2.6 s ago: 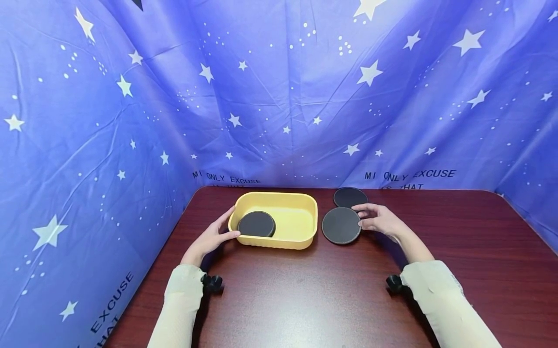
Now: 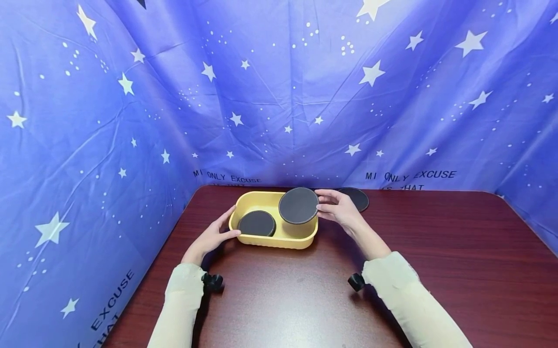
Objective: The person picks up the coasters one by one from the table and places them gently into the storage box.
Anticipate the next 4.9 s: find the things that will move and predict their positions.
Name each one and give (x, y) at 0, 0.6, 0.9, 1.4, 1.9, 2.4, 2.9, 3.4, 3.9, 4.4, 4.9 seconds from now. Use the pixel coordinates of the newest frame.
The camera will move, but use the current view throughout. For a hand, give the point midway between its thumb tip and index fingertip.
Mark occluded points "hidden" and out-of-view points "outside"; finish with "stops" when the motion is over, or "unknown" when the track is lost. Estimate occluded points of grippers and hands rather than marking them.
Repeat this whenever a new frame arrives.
round black coaster: (298, 206) (279, 213) (267, 219) (259, 222) stops
right hand: (321, 200) (297, 206) (285, 212) (279, 216) (276, 219) (278, 216) (288, 208) (311, 196) (342, 186) (363, 184) (365, 194)

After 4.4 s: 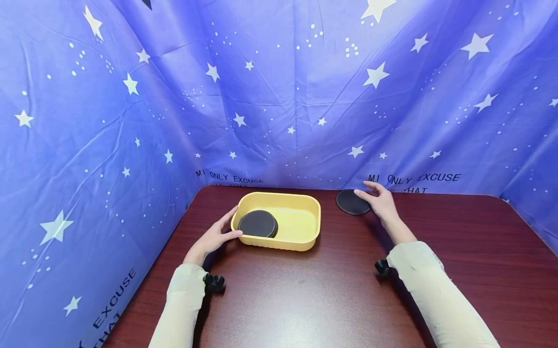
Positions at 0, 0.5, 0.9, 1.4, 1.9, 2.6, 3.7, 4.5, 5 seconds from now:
round black coaster: (353, 202) (353, 202) (354, 200) (352, 199) (354, 197) (362, 203) (344, 195) (304, 199) (279, 208)
right hand: (366, 186) (367, 196) (365, 200) (363, 199) (364, 198) (378, 201) (365, 192) (324, 194) (296, 201)

